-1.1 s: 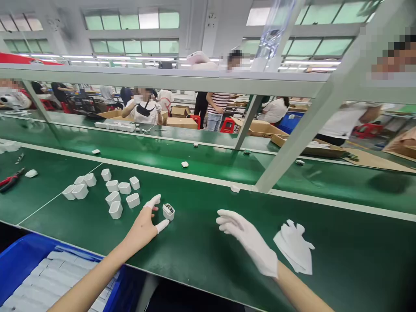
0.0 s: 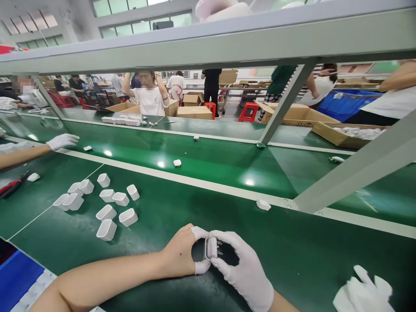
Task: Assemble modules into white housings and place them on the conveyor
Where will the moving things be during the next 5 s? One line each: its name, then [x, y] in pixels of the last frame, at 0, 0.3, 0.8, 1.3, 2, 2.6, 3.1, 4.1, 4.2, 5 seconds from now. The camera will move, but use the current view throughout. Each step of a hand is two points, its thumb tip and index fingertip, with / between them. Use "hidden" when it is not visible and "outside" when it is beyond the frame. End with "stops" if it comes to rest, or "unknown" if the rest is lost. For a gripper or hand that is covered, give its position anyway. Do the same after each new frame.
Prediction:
right hand: [213, 255]/[211, 237] [212, 253]/[208, 236] [212, 251]/[209, 237] [212, 255]/[213, 227] [213, 252]/[209, 235] [214, 252]/[207, 235] [213, 256]/[213, 231] [213, 262]/[209, 242] [215, 265]/[211, 240] [219, 255]/[221, 236]

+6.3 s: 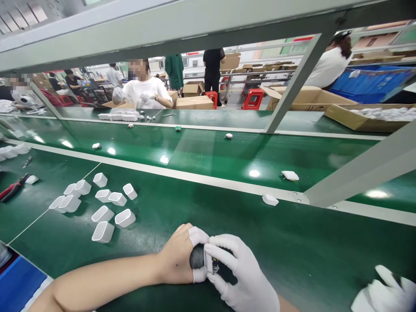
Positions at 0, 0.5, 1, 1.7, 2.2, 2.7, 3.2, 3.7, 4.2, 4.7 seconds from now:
white plastic housing: [207, 259] [209, 258] [207, 256] [206, 258] [211, 279] [210, 309] outside outside hidden hidden
circuit module with white pad: [212, 262] [213, 261] hidden hidden hidden hidden hidden hidden hidden [218, 240]
left hand: [206, 269]/[211, 249] [205, 270]/[210, 250] [204, 271]/[211, 249] [206, 272]/[211, 249] [206, 273]/[211, 254] [207, 278]/[210, 254] [208, 283]/[213, 257] [206, 288]/[213, 260] [197, 225]/[205, 240] [216, 257]/[209, 224]
right hand: [215, 265]/[208, 246] [217, 278]/[207, 254] [214, 269]/[207, 268] [217, 274]/[208, 277] [219, 264]/[215, 281] [220, 267]/[213, 282] [219, 288]/[220, 303] [214, 281]/[217, 296] [218, 261]/[219, 231] [233, 250]/[212, 233]

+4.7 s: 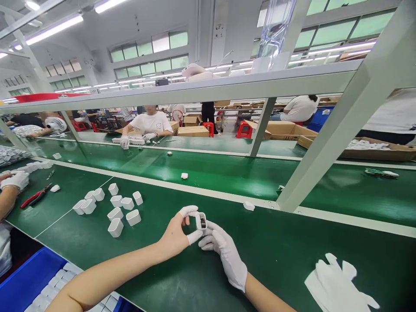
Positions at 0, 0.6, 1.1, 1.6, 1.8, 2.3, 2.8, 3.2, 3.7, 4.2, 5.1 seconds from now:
white plastic housing: [202, 222] [209, 237] [210, 179] [222, 179] [141, 160] stops
circuit module with white pad: [280, 189] [280, 189] [280, 189] [280, 189] [280, 189] [286, 182] [231, 222] [207, 225] [203, 218] [200, 211] [216, 225]
white plastic housing: [138, 198] [138, 198] [138, 198] [138, 198] [138, 198] [138, 198] [138, 198] [138, 200] [194, 225] [204, 229] [207, 235]
left hand: [201, 233]/[198, 212] [203, 247]/[213, 232] [211, 182]/[208, 178] [221, 182]/[221, 177] [246, 186]/[242, 176] [240, 184]/[238, 181] [206, 227]/[213, 212] [151, 196]/[150, 190] [192, 233]/[202, 221] [208, 238]/[210, 218] [204, 239]/[209, 221]
right hand: [212, 226]/[200, 222] [200, 236]/[199, 229] [209, 225]/[205, 220] [206, 236]/[200, 227] [204, 239]/[199, 232] [203, 238]/[199, 234] [214, 221]/[210, 214] [207, 228]/[205, 216] [210, 223]/[205, 217] [213, 227]/[208, 216] [213, 240]/[215, 232]

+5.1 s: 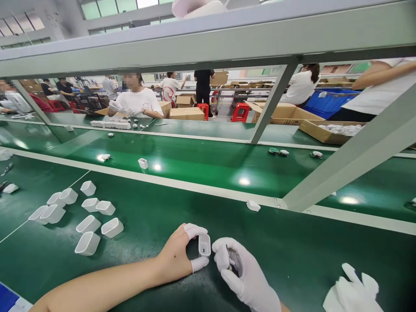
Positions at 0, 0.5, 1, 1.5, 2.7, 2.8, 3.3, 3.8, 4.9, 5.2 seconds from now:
circuit module with white pad: [223, 257] [220, 246] [223, 244] [217, 249] [231, 238] [229, 239] [214, 258] stops
white plastic housing: [204, 245] [205, 248] [201, 247] [204, 246] [211, 260] stops
left hand: [202, 257]/[209, 234] [203, 262]/[208, 234] [206, 265]/[206, 236] [201, 263]/[212, 233] [209, 283]/[211, 252] [209, 283]/[211, 251] [212, 280]/[211, 253] [209, 278]/[210, 257] [208, 278]/[212, 252] [209, 278]/[213, 252]
right hand: [216, 267]/[217, 253] [213, 246]/[214, 233] [223, 250]/[215, 227] [213, 259]/[211, 235] [238, 229]/[222, 228] [237, 231]/[223, 230] [215, 266]/[211, 246] [214, 263]/[206, 241] [219, 277]/[213, 255] [216, 270]/[207, 271]

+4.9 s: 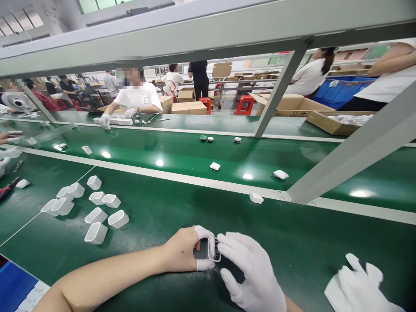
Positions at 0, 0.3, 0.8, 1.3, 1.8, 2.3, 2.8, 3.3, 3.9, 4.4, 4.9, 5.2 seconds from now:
circuit module with white pad: [216, 249] [212, 244] [213, 253] [213, 265] [214, 272] [215, 273] [216, 274] [217, 274] [221, 276] [221, 271] [221, 267] [211, 218]
white plastic housing: [213, 249] [211, 247] [209, 249] [212, 258] [213, 264] [210, 267] [213, 269] [214, 269] [218, 269] [212, 267] [221, 271] [222, 200]
left hand: [211, 266]/[215, 242] [212, 265]/[216, 242] [211, 265]/[216, 247] [210, 267]/[218, 249] [210, 268]/[216, 250] [210, 267]/[217, 249] [211, 268]/[219, 252] [211, 268]/[217, 255] [213, 270]/[219, 254] [212, 276]/[218, 259] [210, 268]/[215, 245] [216, 200]/[214, 193]
right hand: [222, 264]/[215, 244] [219, 258]/[210, 259] [218, 262]/[208, 266] [225, 251]/[214, 258] [226, 246]/[217, 255] [216, 254]/[213, 265] [219, 256]/[213, 262] [222, 250]/[215, 259] [225, 257]/[215, 265] [218, 269]/[217, 282] [233, 232]/[223, 236] [232, 228]/[222, 224]

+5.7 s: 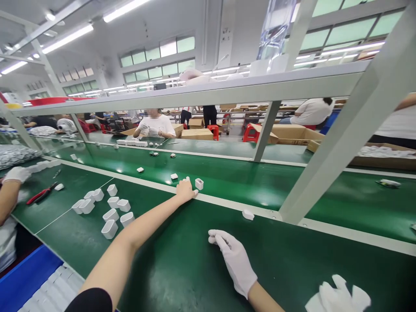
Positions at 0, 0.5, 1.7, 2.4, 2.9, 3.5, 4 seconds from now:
white plastic housing: [127, 219] [126, 219] [202, 242] [199, 249] [198, 248] [194, 233] [194, 231]
left hand: [196, 192]/[192, 184] [123, 222]/[130, 216] [192, 248]/[204, 234] [195, 263]/[204, 245] [195, 261]/[198, 244] [193, 242]/[193, 227] [192, 240]/[197, 221]
right hand: [215, 234]/[209, 234] [210, 235]/[206, 234] [221, 234]/[215, 234] [209, 245]/[203, 243] [209, 248]/[203, 240] [209, 248]/[204, 235] [206, 248]/[199, 244]

